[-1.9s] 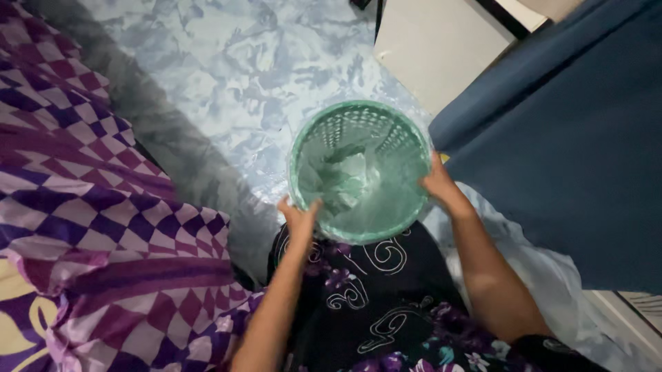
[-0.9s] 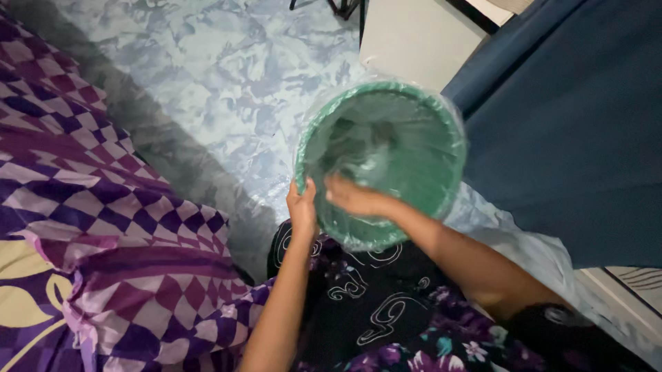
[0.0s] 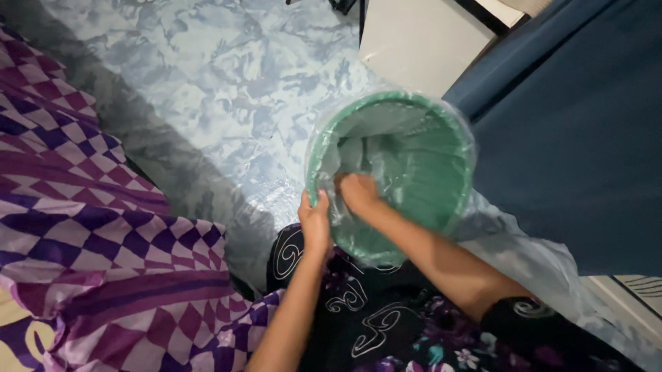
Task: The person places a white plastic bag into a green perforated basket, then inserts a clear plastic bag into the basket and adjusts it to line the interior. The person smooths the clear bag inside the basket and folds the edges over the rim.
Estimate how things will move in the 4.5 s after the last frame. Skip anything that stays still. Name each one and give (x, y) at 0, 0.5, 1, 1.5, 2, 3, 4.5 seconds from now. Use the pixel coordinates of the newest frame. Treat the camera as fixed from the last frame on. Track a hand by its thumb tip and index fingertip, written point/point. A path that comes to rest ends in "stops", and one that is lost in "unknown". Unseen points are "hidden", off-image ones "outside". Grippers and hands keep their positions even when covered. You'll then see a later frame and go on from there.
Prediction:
green perforated basket: (391, 177) (336, 149) (344, 169) (348, 178) (346, 185) (351, 198) (353, 163)
clear plastic bag: (383, 176) (334, 163) (338, 178) (345, 183) (344, 188) (347, 195) (352, 169)
left hand: (324, 192)/(323, 187) (274, 174)/(277, 171) (284, 191)/(289, 185) (281, 193)/(289, 188) (283, 183)/(286, 183) (315, 145)/(316, 144) (285, 149)/(279, 126)
right hand: (343, 192)/(341, 187) (425, 149)/(409, 158) (415, 153)/(400, 154) (398, 160)/(383, 161) (400, 146)/(379, 152) (379, 127)/(378, 135) (319, 192)/(326, 165)

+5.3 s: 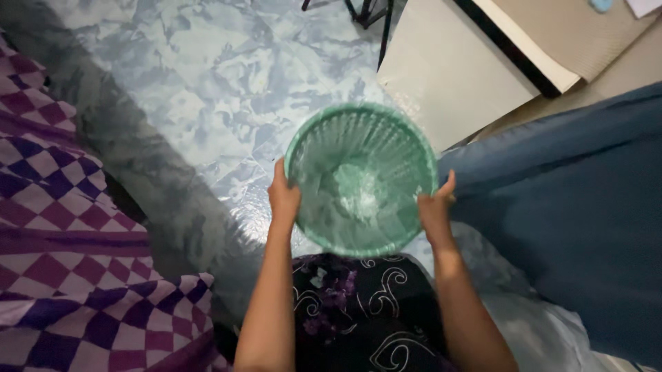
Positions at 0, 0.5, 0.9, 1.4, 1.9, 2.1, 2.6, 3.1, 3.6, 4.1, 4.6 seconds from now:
green perforated basket: (360, 180) (359, 214) (358, 219) (360, 218) (362, 232) (361, 238) (355, 210) stops
clear plastic bag: (359, 189) (358, 216) (358, 218) (359, 217) (362, 225) (362, 230) (355, 206) (356, 212) (354, 213) (354, 220) (349, 222)
left hand: (292, 183)/(284, 157) (300, 186)/(295, 172) (298, 192)/(292, 177) (315, 148)/(324, 158) (309, 180)/(310, 185) (293, 185)/(292, 185) (303, 248)/(303, 245) (285, 233)/(280, 229) (335, 197)/(332, 199) (331, 210)/(313, 199) (339, 228)/(339, 207)
right hand: (422, 193)/(452, 170) (428, 179)/(406, 175) (412, 188)/(391, 185) (419, 165)/(405, 170) (412, 174)/(404, 176) (418, 192)/(410, 195) (400, 247)/(400, 236) (412, 237)/(412, 229) (365, 210)/(371, 202) (368, 222)/(370, 205) (356, 225)/(359, 222)

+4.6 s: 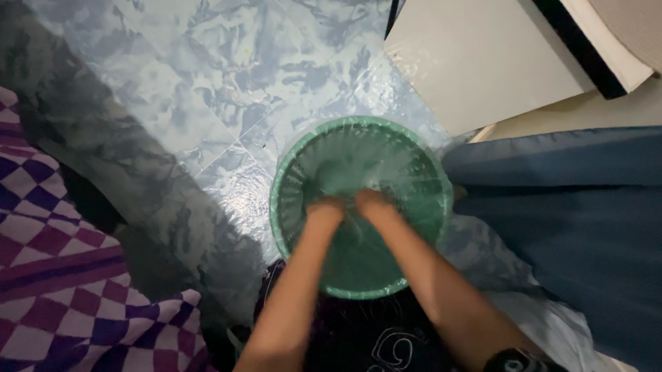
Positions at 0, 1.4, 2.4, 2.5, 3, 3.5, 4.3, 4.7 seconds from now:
green perforated basket: (360, 207) (361, 195) (366, 203) (366, 203) (366, 203) (366, 203) (371, 192) (376, 195)
clear plastic bag: (352, 203) (360, 194) (357, 193) (356, 195) (360, 203) (365, 202) (366, 193) (373, 199)
left hand: (341, 213)/(341, 189) (277, 191)/(294, 182) (342, 195)/(341, 196) (335, 204)/(334, 205) (334, 212)/(333, 210) (310, 155)/(309, 117) (307, 206)/(293, 186) (322, 161)/(311, 118)
right hand: (359, 204)/(363, 199) (458, 177)/(453, 174) (374, 179)/(376, 177) (373, 188)/(376, 182) (369, 224)/(374, 178) (342, 188)/(345, 185) (468, 172)/(472, 158) (443, 166)/(457, 141)

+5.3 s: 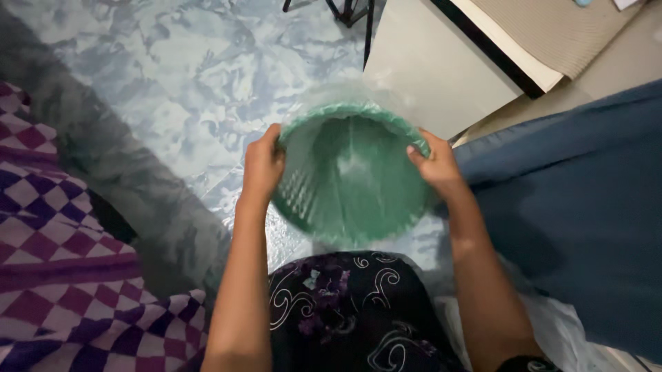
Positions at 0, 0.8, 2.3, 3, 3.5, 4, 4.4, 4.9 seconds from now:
green perforated basket: (354, 174) (350, 187) stops
clear plastic bag: (354, 170) (347, 190) (350, 201) (354, 207) (359, 214) (357, 222) (359, 226) (357, 239)
left hand: (278, 153)/(283, 129) (277, 197)/(268, 167) (336, 155)/(330, 167) (346, 178)/(346, 174) (350, 206)/(343, 187) (346, 204)/(345, 200) (347, 223)/(350, 211) (355, 229)/(356, 212)
right hand: (408, 152)/(407, 129) (408, 174)/(412, 135) (368, 163)/(368, 163) (368, 176)/(367, 174) (373, 207)/(373, 187) (372, 200)/(373, 195) (375, 224)/(370, 210) (369, 228)/(379, 231)

